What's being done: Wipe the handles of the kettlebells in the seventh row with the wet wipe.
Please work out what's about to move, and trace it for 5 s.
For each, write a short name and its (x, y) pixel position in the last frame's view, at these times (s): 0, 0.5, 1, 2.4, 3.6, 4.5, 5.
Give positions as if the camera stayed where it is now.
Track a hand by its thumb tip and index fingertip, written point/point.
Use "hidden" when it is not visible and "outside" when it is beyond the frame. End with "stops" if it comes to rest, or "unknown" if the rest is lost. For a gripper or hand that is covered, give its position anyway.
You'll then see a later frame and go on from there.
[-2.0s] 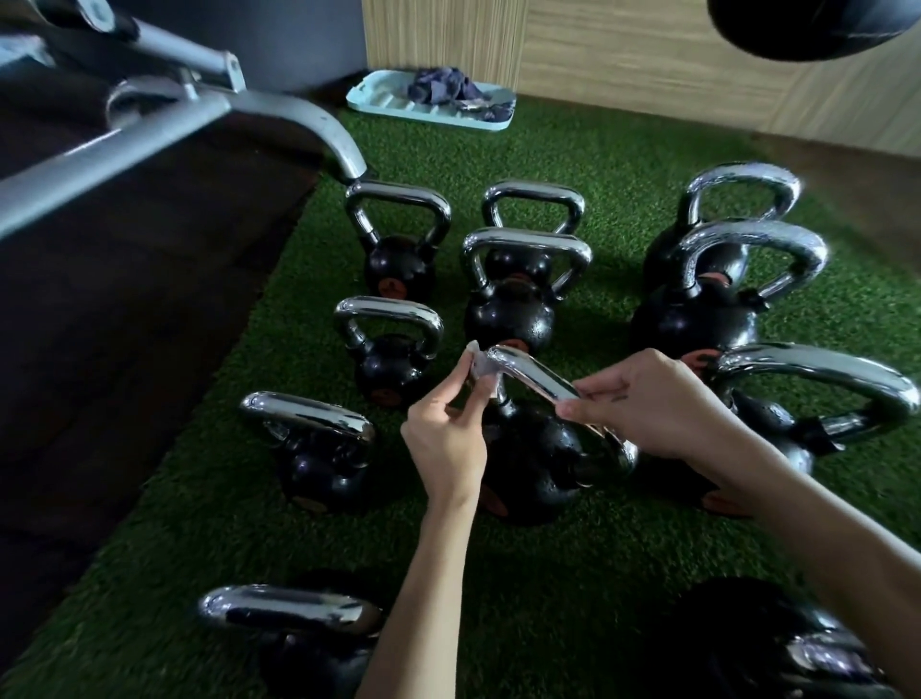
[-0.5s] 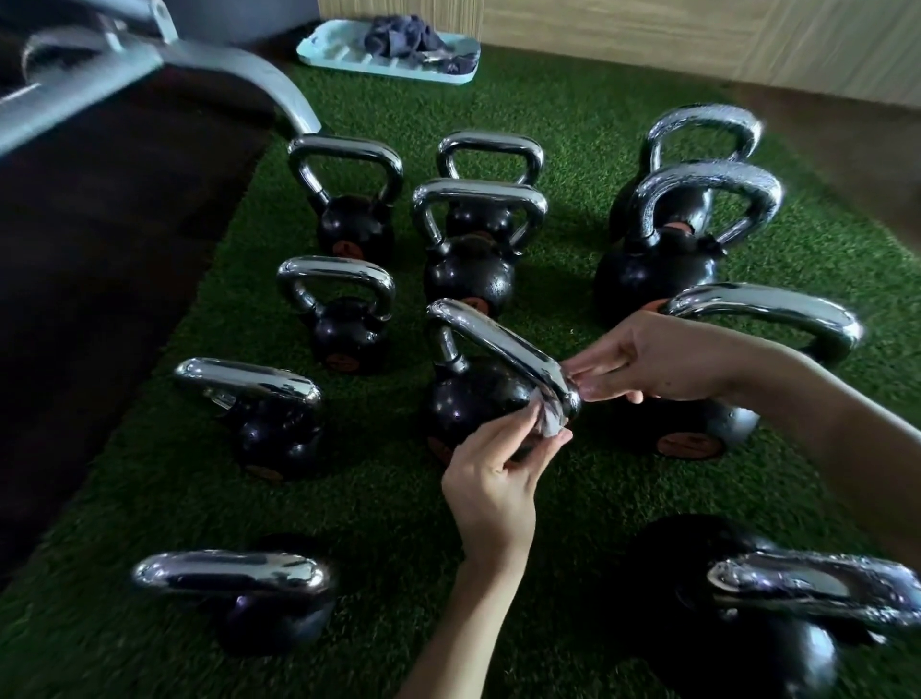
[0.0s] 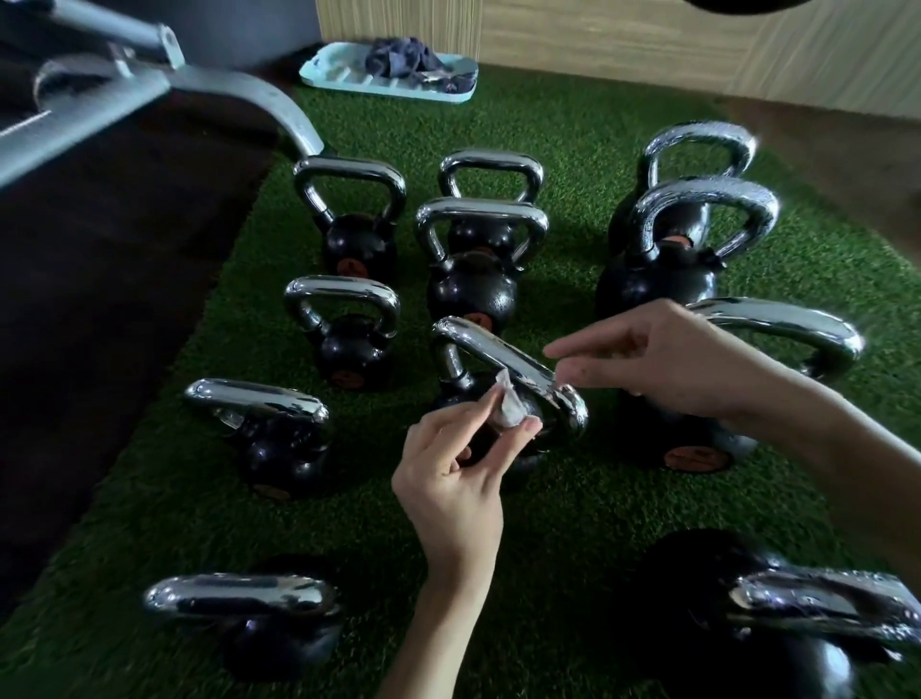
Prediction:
white wet wipe: (508, 404) (554, 341) (547, 355) (504, 365) (413, 334) (394, 461) (421, 470)
black kettlebell with chrome handle: (486, 401) (486, 401) (513, 415) (488, 425) (443, 435) (436, 423) (433, 427)
left hand: (527, 427)/(492, 393) (493, 383)/(442, 324) (520, 333)/(418, 315) (461, 380)/(440, 327) (403, 400)/(424, 343) (389, 398)/(403, 328) (387, 395)/(408, 327)
right hand: (561, 369)/(548, 351) (560, 358)/(561, 336) (549, 369)/(554, 355) (497, 360)/(510, 361) (413, 361)/(411, 332) (397, 481)/(400, 457) (439, 472)/(416, 462)

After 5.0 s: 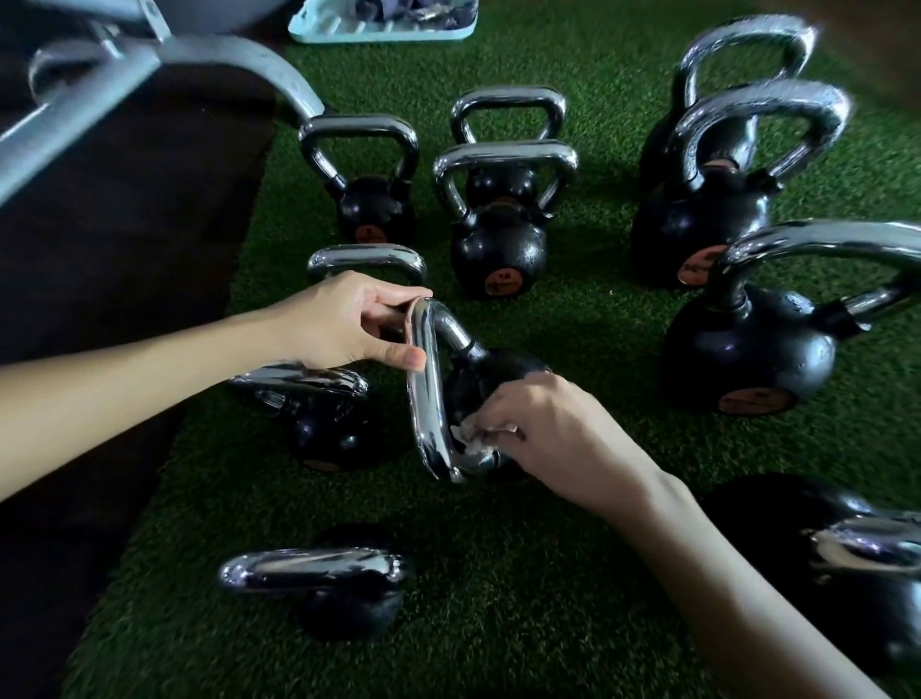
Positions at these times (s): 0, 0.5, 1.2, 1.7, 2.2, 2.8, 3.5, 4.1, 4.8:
white wet wipe: (469, 435) (454, 437) (441, 394) (437, 316) (499, 324) (662, 301) (670, 290) (625, 274) (689, 313)
black kettlebell with chrome handle: (481, 392) (469, 389) (469, 398) (460, 410) (490, 399) (548, 387) (533, 387) (524, 386) (517, 383)
left hand: (427, 362)/(439, 290) (424, 366)/(435, 292) (415, 368)/(430, 297) (414, 367)/(429, 295) (448, 353)/(455, 289) (617, 366)/(532, 297) (509, 351)/(620, 304) (479, 349)/(551, 306) (472, 346)/(575, 306)
right hand: (487, 436)/(463, 428) (460, 447)/(440, 439) (444, 413)/(436, 399) (441, 332)/(438, 321) (494, 331)/(501, 323) (650, 311)/(664, 300) (653, 304)/(667, 286) (607, 281)/(625, 265) (667, 323)/(693, 308)

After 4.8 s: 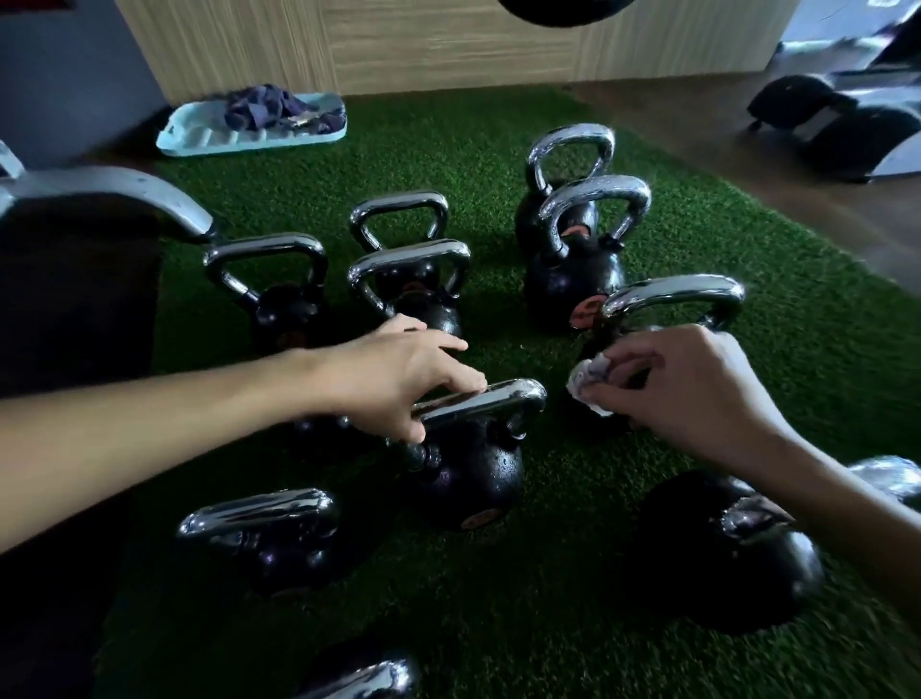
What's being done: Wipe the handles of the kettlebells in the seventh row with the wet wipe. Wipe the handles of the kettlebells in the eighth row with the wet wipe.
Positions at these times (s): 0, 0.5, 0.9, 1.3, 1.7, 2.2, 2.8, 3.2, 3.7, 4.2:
white wet wipe: (587, 382) (897, 473) (888, 499) (890, 475) (893, 479) (842, 487) (762, 513) (876, 458) outside (897, 415)
black kettlebell with chrome handle: (469, 458) (503, 454) stops
black kettlebell with chrome handle: (741, 540) (741, 540) (747, 547) (757, 545) (750, 546) (727, 558) (686, 561) (762, 553) (827, 557) (827, 557)
left hand: (425, 439)/(502, 385) (771, 530)/(756, 454) (860, 543)/(830, 482) (879, 535)/(842, 477) (833, 559)/(801, 489) (752, 617)/(717, 523) (633, 623)/(606, 531) (767, 564)/(721, 491) (910, 487)/(875, 371) (897, 441)/(859, 381)
right hand: (574, 392)/(589, 377) (896, 491)/(890, 485) (909, 534)/(852, 489) (897, 496)/(872, 465) (905, 508)/(884, 464) (850, 518)/(841, 489) (763, 536)/(765, 510) (889, 476)/(874, 448) outside outside/(902, 409)

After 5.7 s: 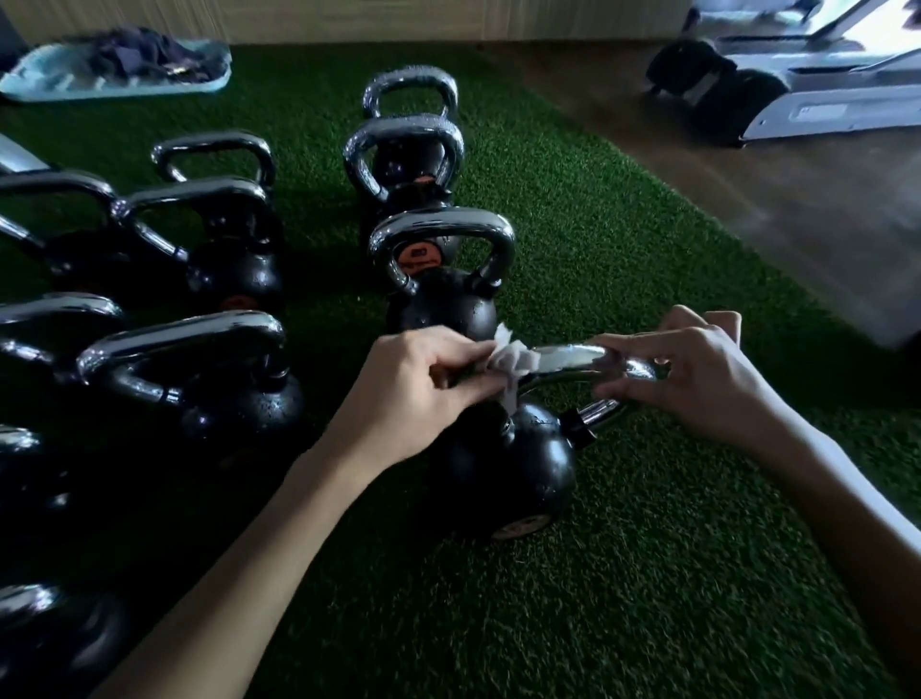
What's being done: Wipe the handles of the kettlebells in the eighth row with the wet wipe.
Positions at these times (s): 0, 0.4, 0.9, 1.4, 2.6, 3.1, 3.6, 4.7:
white wet wipe: (508, 360) (484, 392) (419, 338) (504, 328) (548, 373) (546, 326) (509, 297) (422, 320)
black kettlebell with chrome handle: (518, 450) (526, 447) (497, 459) (491, 469) (486, 417) (477, 407) (467, 406) (485, 409)
left hand: (507, 381)/(503, 349) (489, 414)/(484, 390) (424, 366)/(424, 339) (497, 359)/(494, 281) (507, 325)/(530, 301) (471, 301)/(505, 286) (470, 297)/(509, 285) (467, 305)/(506, 291)
right hand: (601, 385)/(594, 332) (606, 383)/(599, 328) (516, 402)/(502, 342) (512, 347)/(513, 308) (547, 381)/(565, 372) (547, 324)/(558, 321) (512, 296)/(523, 294) (434, 312)/(447, 313)

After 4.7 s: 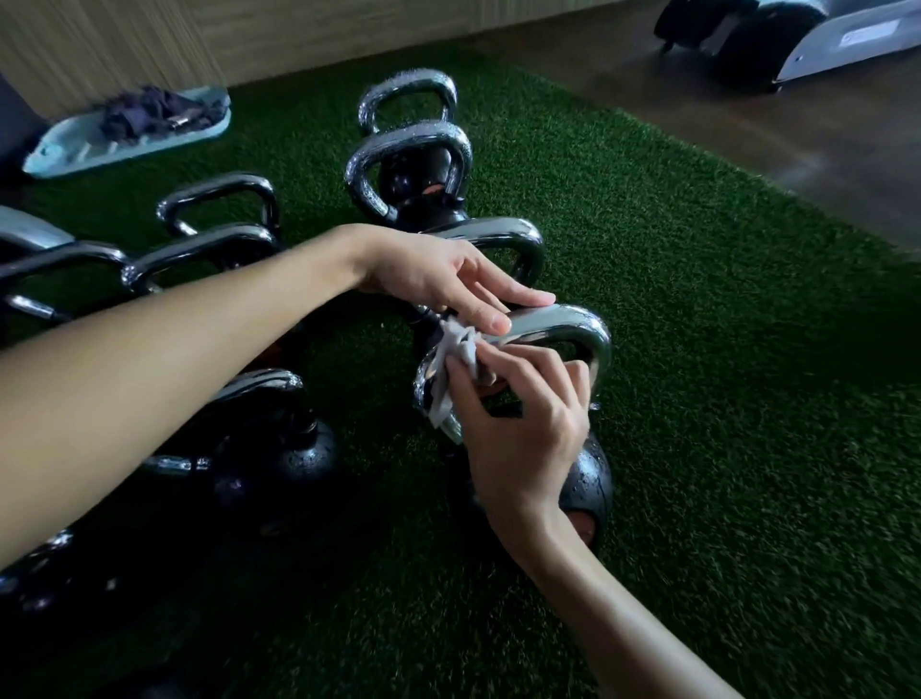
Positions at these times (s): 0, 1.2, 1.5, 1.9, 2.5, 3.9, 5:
white wet wipe: (453, 360) (673, 372) (672, 370) (633, 396) (586, 384) (347, 505) (408, 566)
black kettlebell with chrome handle: (540, 454) (569, 524) (554, 509) (520, 516) (532, 520) (416, 570) (392, 555)
left hand: (502, 333)/(544, 308) (524, 484)/(624, 386) (495, 434)/(612, 401) (430, 413)/(530, 426) (527, 448)/(485, 356) (329, 565)/(320, 416) (306, 554)/(312, 420)
right hand: (466, 350)/(480, 348) (674, 380)/(683, 357) (675, 381)/(680, 358) (637, 397)/(639, 378) (592, 379)/(595, 367) (347, 515)/(348, 496) (400, 575)/(394, 544)

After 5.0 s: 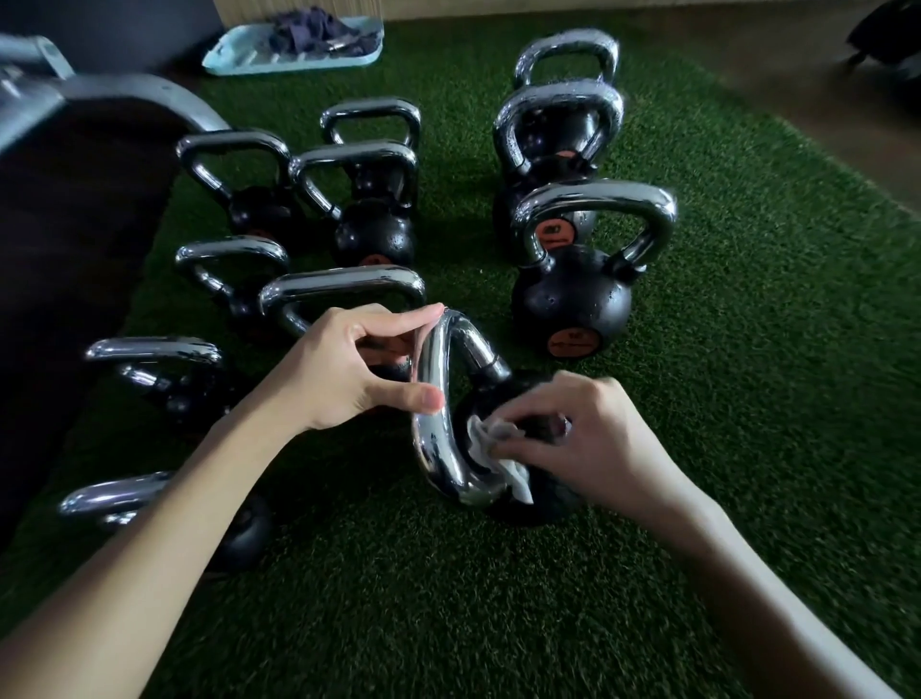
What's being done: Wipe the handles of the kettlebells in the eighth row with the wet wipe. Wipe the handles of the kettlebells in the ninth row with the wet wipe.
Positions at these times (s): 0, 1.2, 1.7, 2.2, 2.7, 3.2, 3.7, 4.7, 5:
white wet wipe: (497, 447) (448, 403) (454, 348) (511, 350) (679, 357) (692, 337) (754, 320) (643, 147) (600, 171)
black kettlebell with chrome handle: (497, 425) (487, 436) (496, 436) (520, 431) (574, 439) (572, 431) (578, 422) (583, 388) (583, 388)
left hand: (441, 395)/(450, 306) (425, 401)/(435, 310) (428, 404)/(437, 314) (477, 395)/(474, 302) (630, 406)/(606, 271) (610, 449)/(597, 301) (548, 390)/(678, 326) (570, 196)/(582, 159) (571, 206)/(567, 186)
right hand: (489, 451)/(489, 427) (437, 422)/(437, 399) (432, 350)/(444, 344) (502, 345)/(526, 339) (679, 354)/(695, 357) (691, 329)/(708, 332) (744, 314)/(767, 317) (638, 140)/(631, 120) (594, 163)/(585, 158)

